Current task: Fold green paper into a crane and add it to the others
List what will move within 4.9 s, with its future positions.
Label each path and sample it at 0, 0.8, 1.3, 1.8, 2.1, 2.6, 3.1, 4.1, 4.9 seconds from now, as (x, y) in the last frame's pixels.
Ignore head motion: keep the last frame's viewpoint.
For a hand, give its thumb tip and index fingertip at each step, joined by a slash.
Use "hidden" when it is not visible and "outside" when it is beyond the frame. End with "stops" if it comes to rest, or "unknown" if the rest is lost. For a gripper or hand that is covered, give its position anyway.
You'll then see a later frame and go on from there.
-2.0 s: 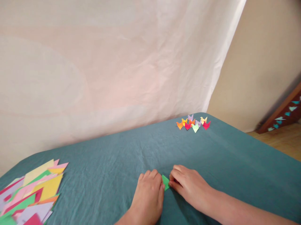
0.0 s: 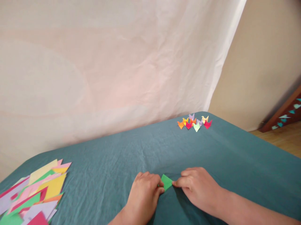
folded green origami paper: (166, 182) (165, 183) (164, 183) (164, 182) (163, 192) (165, 191) (165, 189) stops
left hand: (160, 188)/(162, 190) (160, 188)/(162, 187) (163, 191)/(163, 182) (159, 181)/(160, 172) (159, 186)/(167, 177) (158, 192)/(164, 198) (161, 192)/(161, 199) (160, 190)/(161, 194) (160, 192)/(164, 195)
right hand: (181, 182)/(175, 189) (169, 187)/(161, 186) (172, 181)/(162, 179) (171, 188)/(165, 184) (171, 193)/(169, 199) (169, 198)/(171, 201) (171, 190)/(173, 195) (172, 189)/(173, 192) (177, 200)/(170, 199)

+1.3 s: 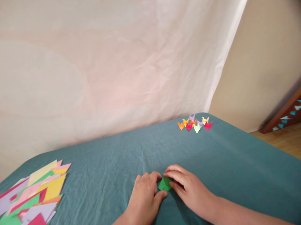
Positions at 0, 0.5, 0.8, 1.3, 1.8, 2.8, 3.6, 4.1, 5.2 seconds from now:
folded green origami paper: (165, 184) (164, 183) (163, 195) (165, 193) (166, 191) stops
left hand: (163, 193)/(163, 184) (159, 182)/(160, 174) (160, 188)/(167, 178) (158, 194)/(164, 201) (162, 194)/(162, 201) (161, 192)/(161, 196) (160, 194)/(164, 197) (161, 197)/(164, 196) (161, 196)/(160, 201)
right hand: (172, 183)/(163, 181) (171, 190)/(166, 186) (172, 195)/(169, 201) (169, 200)/(172, 203) (171, 192)/(174, 197) (172, 191)/(174, 194) (177, 203)/(170, 201) (178, 207)/(169, 203) (173, 192)/(173, 197)

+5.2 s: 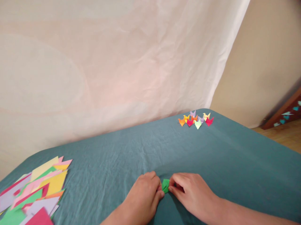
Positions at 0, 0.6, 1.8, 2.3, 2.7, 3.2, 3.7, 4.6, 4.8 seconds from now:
left hand: (161, 191)/(160, 196) (160, 188)/(160, 194) (164, 187)/(164, 193) (162, 188)/(164, 191) stops
right hand: (173, 187)/(173, 192) (174, 186)/(173, 191) (174, 186)/(173, 191) (175, 192)/(171, 196) (175, 197)/(168, 198) (175, 195)/(166, 196) (175, 195)/(167, 196) (177, 191)/(172, 195) (177, 191)/(171, 196)

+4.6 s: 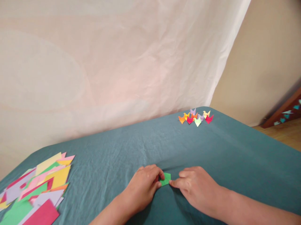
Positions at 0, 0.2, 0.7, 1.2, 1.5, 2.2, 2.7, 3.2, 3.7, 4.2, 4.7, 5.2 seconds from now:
folded green origami paper: (166, 179) (164, 180) (165, 179) (165, 182) (164, 187) (147, 140) (143, 150) (144, 149) (145, 148) (145, 150) (149, 151) (146, 154)
left hand: (159, 184)/(164, 182) (157, 181)/(164, 183) (157, 185)/(163, 181) (153, 178)/(158, 175) (151, 169)/(153, 168) (147, 151)/(144, 145) (144, 156)/(145, 151) (141, 149)/(140, 150) (144, 151)/(138, 149) (146, 151)/(143, 151) (147, 153)/(144, 152) (145, 151)/(143, 151)
right hand: (176, 184)/(171, 188) (176, 184)/(171, 188) (176, 186)/(171, 186) (180, 174)/(171, 177) (173, 182)/(158, 182) (149, 140)/(151, 143) (145, 150)/(147, 153) (145, 150)/(149, 153) (148, 151)/(152, 152) (149, 153)/(152, 150) (148, 157)/(149, 152) (146, 150)/(152, 153)

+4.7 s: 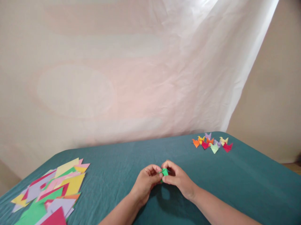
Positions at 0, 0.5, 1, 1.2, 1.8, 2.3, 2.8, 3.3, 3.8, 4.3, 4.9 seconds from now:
folded green origami paper: (165, 173) (161, 175) (164, 178) (166, 178) (159, 167) (159, 168) (160, 167) (161, 171) (160, 165) (160, 163) (158, 171)
left hand: (164, 174)/(160, 172) (161, 171)/(159, 171) (163, 175)/(161, 179) (165, 176)/(163, 180) (157, 165)/(157, 167) (157, 166)/(156, 164) (158, 169)/(155, 166) (159, 171)/(159, 171) (157, 166)/(155, 171) (155, 164)/(151, 170) (155, 173)/(156, 172)
right hand: (164, 179)/(166, 174) (162, 171)/(167, 175) (163, 170)/(164, 175) (164, 167)/(166, 175) (165, 165)/(161, 167) (163, 169)/(161, 171) (165, 168)/(165, 172) (163, 171)/(163, 173) (165, 167)/(167, 171) (166, 164)/(168, 170) (163, 171)/(166, 171)

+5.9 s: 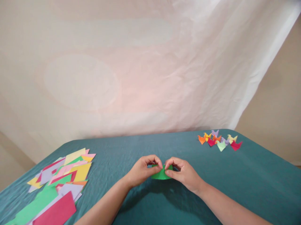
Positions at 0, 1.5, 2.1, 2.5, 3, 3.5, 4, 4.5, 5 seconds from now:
folded green origami paper: (162, 174) (163, 169) (163, 171) (162, 171) (162, 172) (164, 171) (163, 172) (162, 171) (166, 164)
left hand: (162, 168)/(162, 170) (160, 168)/(161, 164) (157, 170)/(163, 168) (157, 170)/(161, 167) (157, 170)/(161, 168) (159, 170)/(162, 167) (158, 170)/(160, 170) (158, 165)/(160, 166) (165, 166)/(166, 160)
right hand: (166, 172)/(167, 170) (166, 169)/(167, 165) (168, 172)/(163, 168) (168, 172)/(164, 170) (168, 173)/(162, 170) (167, 173)/(164, 168) (168, 173)/(163, 169) (165, 170)/(164, 171) (169, 165)/(166, 167)

